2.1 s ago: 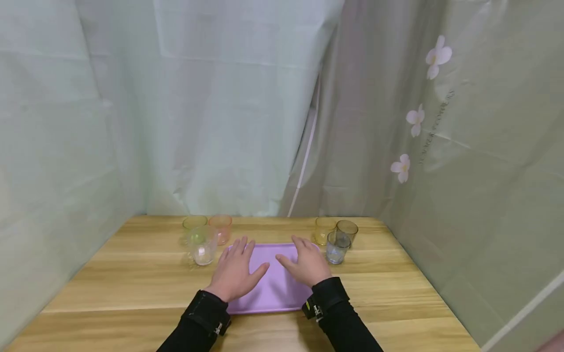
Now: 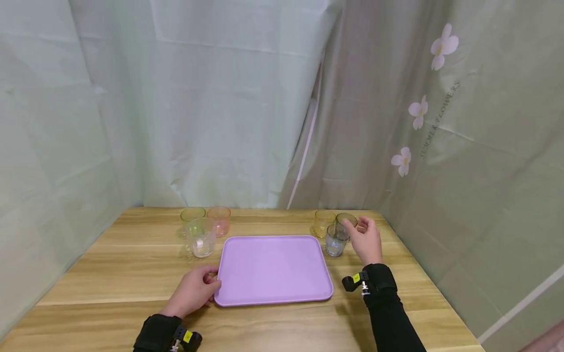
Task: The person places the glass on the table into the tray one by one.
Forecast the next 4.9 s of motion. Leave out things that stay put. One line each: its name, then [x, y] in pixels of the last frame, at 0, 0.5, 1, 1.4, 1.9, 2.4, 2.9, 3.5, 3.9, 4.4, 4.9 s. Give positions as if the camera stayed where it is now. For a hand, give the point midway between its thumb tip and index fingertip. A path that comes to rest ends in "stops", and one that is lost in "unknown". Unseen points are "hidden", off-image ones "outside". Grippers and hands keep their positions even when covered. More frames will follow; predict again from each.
blue glass cup: [337, 241] [337, 241] [335, 240] [335, 240] [336, 241] [333, 238] [326, 237] [316, 235] [311, 234] [306, 231] [303, 229]
right hand: [344, 220] [335, 233] [329, 237] [327, 239] [327, 239] [325, 237] [315, 237] [306, 235] [302, 233] [297, 230] [293, 230]

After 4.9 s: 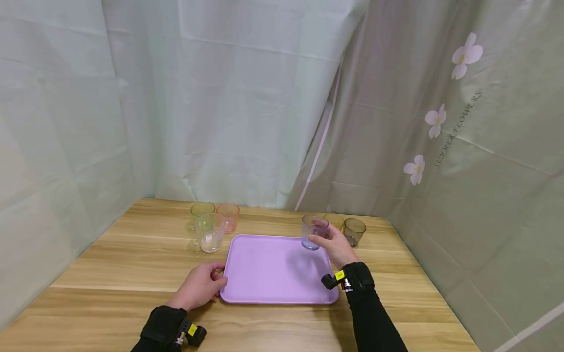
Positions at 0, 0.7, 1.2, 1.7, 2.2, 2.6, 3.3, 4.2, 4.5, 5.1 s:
blue glass cup: [314, 232] [305, 230] [301, 229] [295, 228] [290, 227] [287, 227] [283, 228] [273, 228] [270, 228] [262, 229]
right hand: [301, 231] [292, 229] [288, 227] [282, 227] [278, 225] [274, 226] [270, 226] [260, 227] [258, 227] [250, 229]

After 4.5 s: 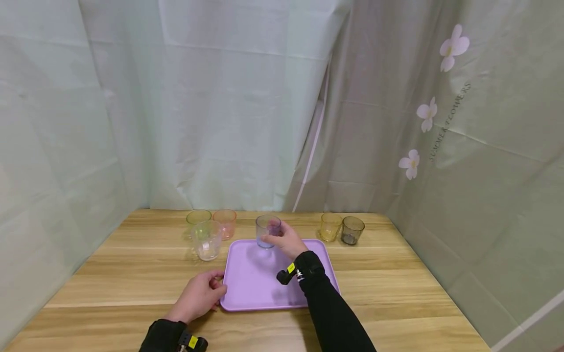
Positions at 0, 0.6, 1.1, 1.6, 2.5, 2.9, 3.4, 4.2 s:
blue glass cup: [268, 232] [261, 233] [257, 235] [253, 236] [247, 241] stops
right hand: [255, 231] [248, 234] [244, 235] [240, 236] [235, 242] [235, 243] [237, 243] [247, 236]

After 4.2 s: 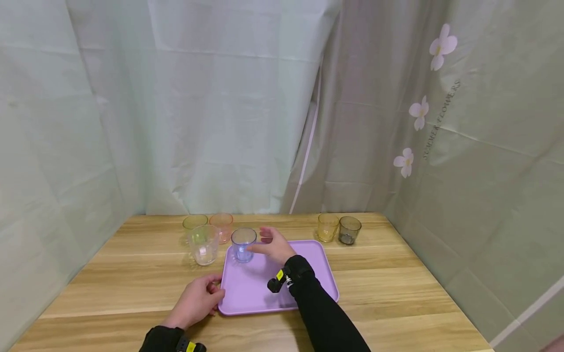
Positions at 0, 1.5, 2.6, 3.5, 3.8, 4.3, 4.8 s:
right hand: [244, 239] [264, 228] [279, 224] [293, 214] [300, 209] [318, 202] [338, 200]

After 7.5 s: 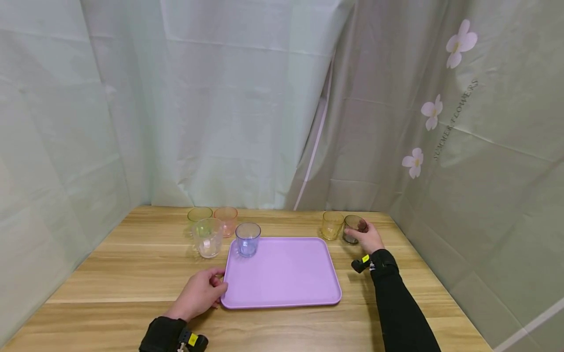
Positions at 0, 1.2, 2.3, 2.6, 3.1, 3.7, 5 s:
dark gray glass cup: [353, 230] [359, 230] [369, 223] [369, 219] [363, 212] [353, 208] [336, 207]
right hand: [345, 226] [351, 227] [361, 220] [360, 216] [354, 209] [344, 205] [326, 205]

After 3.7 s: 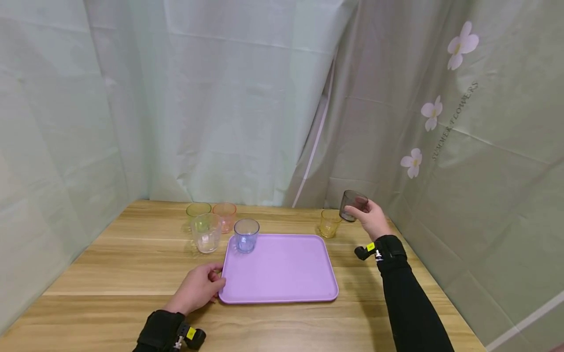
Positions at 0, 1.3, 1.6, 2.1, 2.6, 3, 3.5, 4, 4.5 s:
dark gray glass cup: [352, 206] [336, 205] [333, 204] [329, 205] [324, 206] [318, 207] [310, 209] [303, 213] [296, 218]
right hand: [342, 204] [325, 203] [322, 203] [318, 204] [313, 205] [307, 206] [299, 210] [292, 214] [284, 219]

